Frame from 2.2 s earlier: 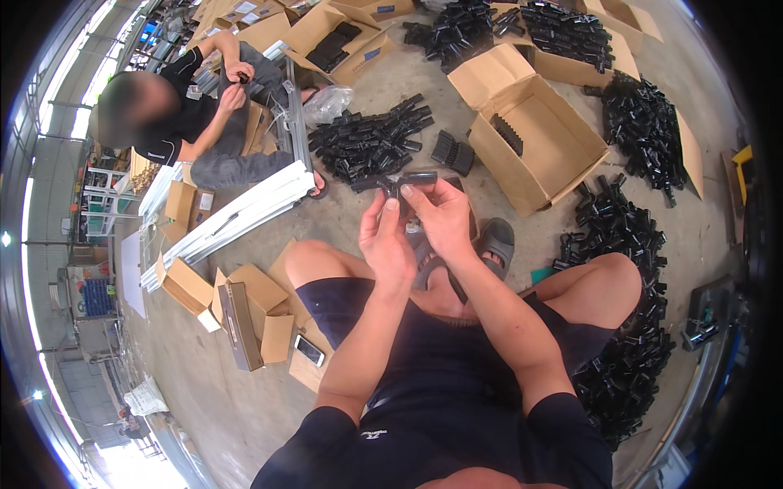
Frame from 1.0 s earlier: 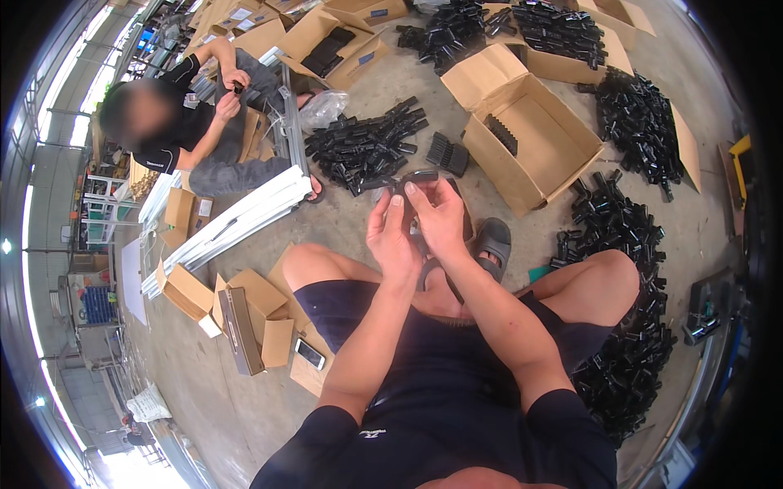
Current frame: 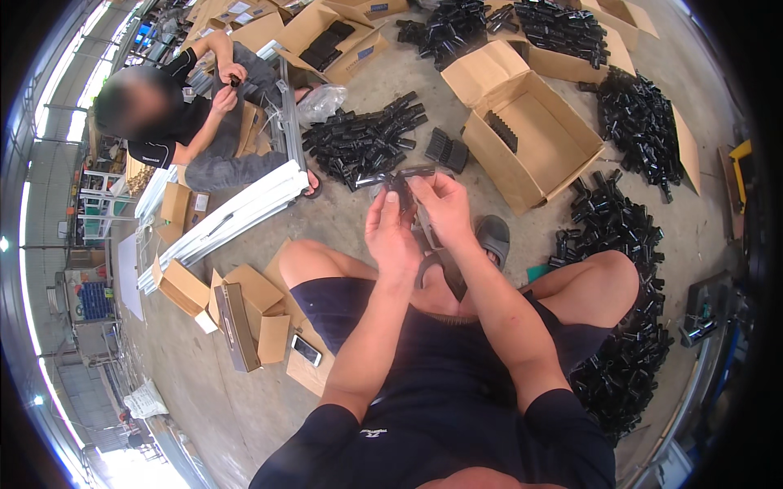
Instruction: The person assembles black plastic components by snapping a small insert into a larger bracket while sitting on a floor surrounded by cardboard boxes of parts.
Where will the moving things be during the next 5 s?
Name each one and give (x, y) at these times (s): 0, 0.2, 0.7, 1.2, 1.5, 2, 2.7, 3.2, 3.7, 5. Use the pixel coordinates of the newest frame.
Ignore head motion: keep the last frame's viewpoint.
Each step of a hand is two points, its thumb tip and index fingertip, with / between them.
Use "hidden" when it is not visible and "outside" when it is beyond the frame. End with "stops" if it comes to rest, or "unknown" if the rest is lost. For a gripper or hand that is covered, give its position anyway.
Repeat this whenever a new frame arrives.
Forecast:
black T-shaped bracket half: (396, 182) (391, 206) (382, 226) (388, 167) (387, 153) (386, 149) (396, 155) (400, 178) (392, 252) (397, 196)
black T-shaped bracket half: hidden hidden hidden hidden (453, 146) (459, 145) (423, 133) (407, 176) (402, 249) (396, 189)
left hand: (388, 198)/(386, 187) (371, 210)/(390, 201) (372, 233)/(386, 217) (384, 172)/(392, 161) (379, 155)/(386, 146) (371, 147)/(387, 145) (389, 149)/(400, 144) (400, 178)/(411, 164) (378, 240)/(416, 233) (404, 209)/(411, 181)
right hand: (413, 183)/(412, 186) (428, 189)/(420, 171) (387, 235)/(389, 213) (412, 142)/(411, 142) (450, 131)/(454, 133) (455, 135)/(459, 136) (419, 125)/(415, 120) (413, 190)/(402, 159) (401, 232)/(389, 197) (390, 196)/(387, 171)

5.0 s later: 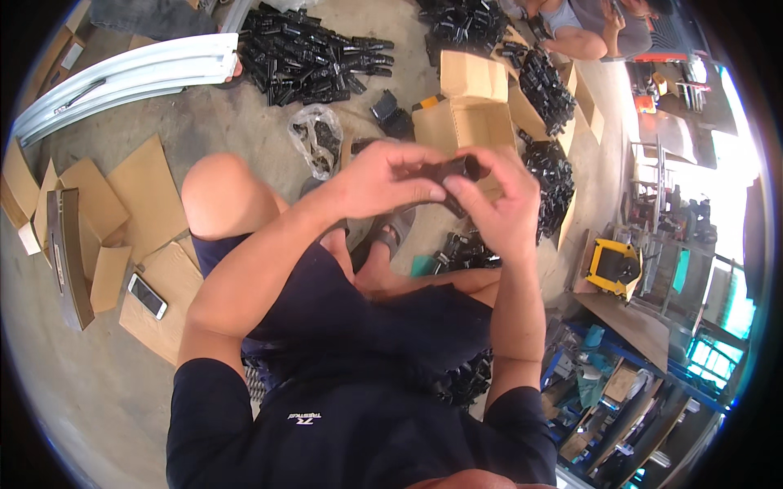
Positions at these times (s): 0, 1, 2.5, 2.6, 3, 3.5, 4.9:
black T-shaped bracket half: (443, 178) (381, 123) (403, 149) (402, 149) (401, 144) (410, 140) (370, 71)
black T-shaped bracket half: (445, 171) (380, 119) (403, 144) (403, 144) (402, 140) (409, 135) (374, 68)
left hand: (435, 193)/(450, 166) (392, 133)/(382, 116) (395, 159)/(392, 148) (395, 159)/(392, 148) (399, 154)/(396, 142) (414, 152)/(419, 130) (368, 65)/(357, 63)
right hand: (450, 181)/(463, 154) (351, 188)/(349, 184) (412, 153)/(411, 145) (412, 153)/(411, 144) (426, 151)/(432, 129) (427, 149)/(428, 128) (317, 165)/(319, 161)

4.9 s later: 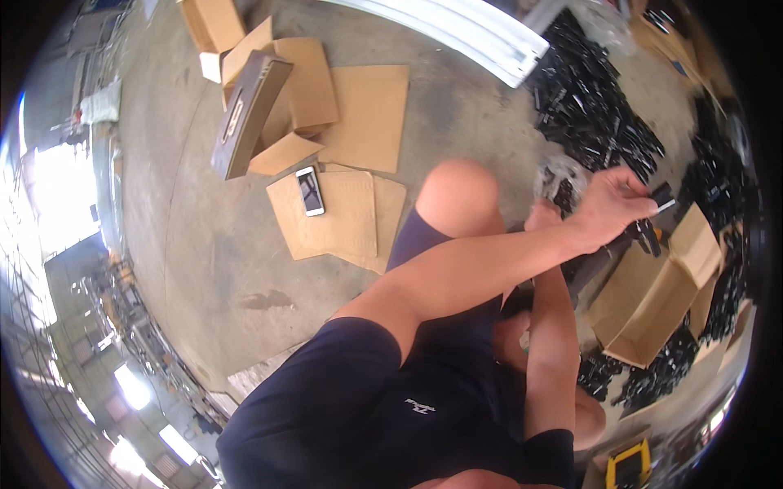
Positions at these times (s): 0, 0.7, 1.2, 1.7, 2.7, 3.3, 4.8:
black T-shaped bracket half: (648, 215) (648, 225) (612, 305) (600, 361) (603, 366) (600, 372) (589, 367)
black T-shaped bracket half: (653, 218) (652, 229) (613, 309) (600, 363) (602, 369) (599, 375) (589, 369)
small dark bolt: hidden (606, 254) (615, 334) (607, 359) (608, 369) (601, 376) (595, 386)
left hand: (651, 208)/(644, 195) (652, 223)/(645, 212) (614, 304)/(616, 294) (601, 360)/(606, 353) (599, 367)/(605, 359) (592, 373)/(600, 365) (587, 368)/(594, 360)
right hand: (539, 207)/(543, 205) (596, 270)/(599, 264) (614, 342)/(620, 334) (607, 364)/(609, 357) (603, 377)/(604, 370) (595, 382)/(601, 377) (592, 386)/(596, 383)

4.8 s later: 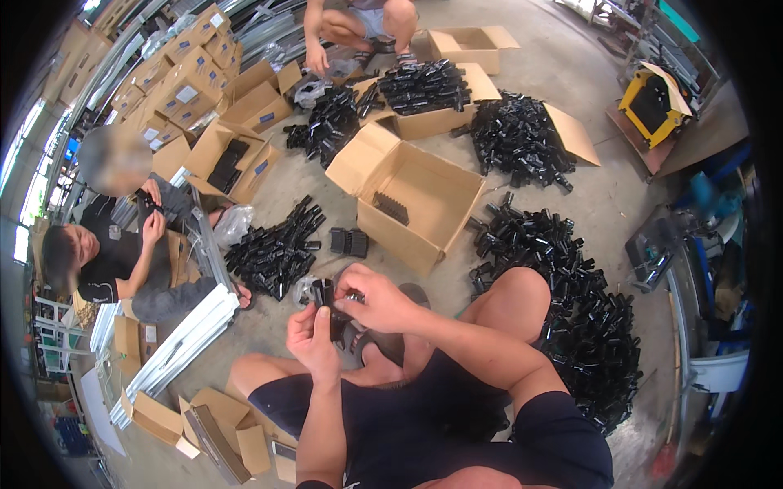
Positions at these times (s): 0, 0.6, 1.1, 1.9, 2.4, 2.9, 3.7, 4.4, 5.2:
black T-shaped bracket half: (328, 307) (330, 306) (316, 308) (326, 303) (330, 308) (339, 301) (315, 257) (282, 262) (315, 263)
black T-shaped bracket half: (334, 306) (334, 305) (319, 306) (326, 299) (331, 304) (340, 298) (314, 254) (280, 260) (313, 260)
left hand: (322, 311)/(315, 305) (323, 307)/(315, 302) (299, 300)/(303, 298) (341, 332)/(311, 295) (338, 322)/(324, 296) (345, 316)/(319, 269) (300, 258)/(303, 249) (285, 257)/(280, 251) (317, 273)/(310, 267)
right hand: (342, 302)/(345, 297) (345, 298)/(349, 294) (345, 321)/(328, 288) (341, 298)/(337, 287) (343, 304)/(339, 284) (348, 310)/(341, 294) (331, 243)/(330, 242) (373, 300)/(371, 295) (312, 265)/(307, 261)

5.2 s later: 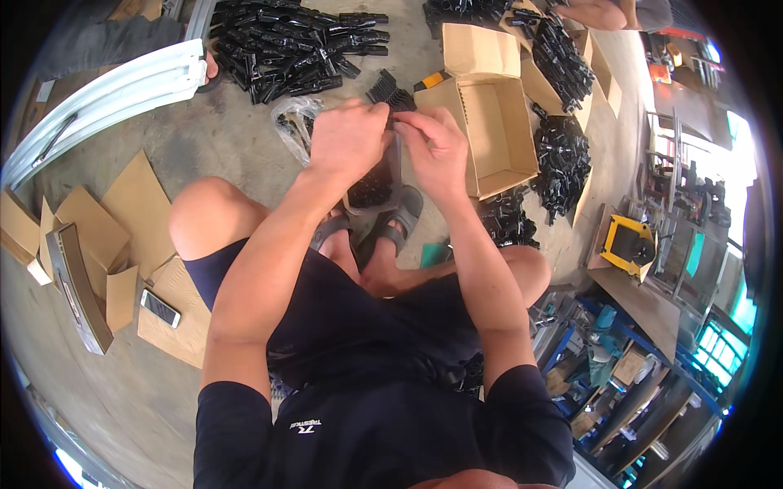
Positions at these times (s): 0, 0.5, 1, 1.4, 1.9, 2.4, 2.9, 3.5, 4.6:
black T-shaped bracket half: (391, 120) (385, 122) (397, 127) (416, 129) (417, 129) (369, 73) (268, 52) (287, 53) (294, 54)
black T-shaped bracket half: (391, 115) (385, 117) (397, 122) (416, 124) (418, 123) (366, 67) (264, 53) (283, 54) (289, 55)
left hand: (384, 134)/(379, 118) (376, 131)/(370, 116) (401, 140)/(394, 119) (409, 124)/(409, 109) (417, 136)/(418, 115) (375, 79)/(364, 64) (246, 35)/(249, 29) (271, 34)/(273, 33) (274, 37)/(281, 35)
right hand: (402, 128)/(399, 118) (400, 123)/(399, 111) (413, 133)/(407, 107) (433, 136)/(431, 110) (437, 136)/(437, 110) (400, 64)/(397, 39) (317, 150)/(318, 149) (312, 164)/(311, 156) (316, 158)/(320, 154)

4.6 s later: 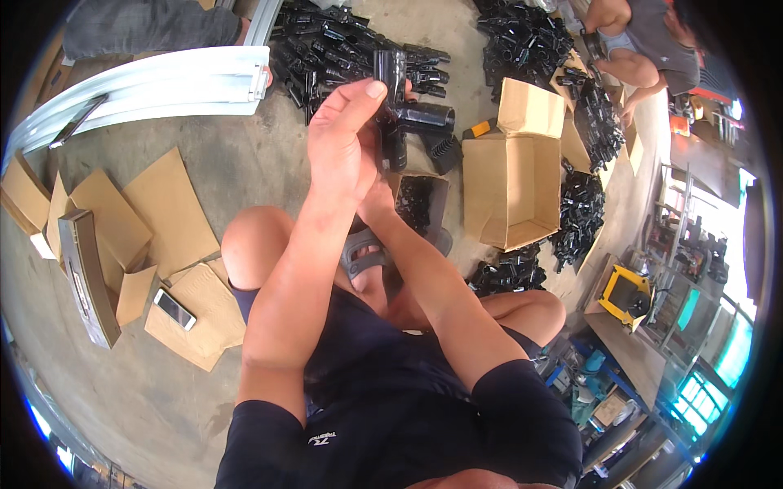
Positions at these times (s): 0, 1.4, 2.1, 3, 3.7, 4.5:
black T-shaped bracket half: (394, 112) (474, 170) stops
black T-shaped bracket half: (389, 112) (469, 164) stops
left hand: (377, 88)/(382, 85) (470, 164)/(466, 149) (474, 166)/(470, 155) stops
right hand: (359, 187)/(362, 184) (486, 173)/(498, 152) (488, 176)/(487, 163) (487, 178)/(484, 169) stops

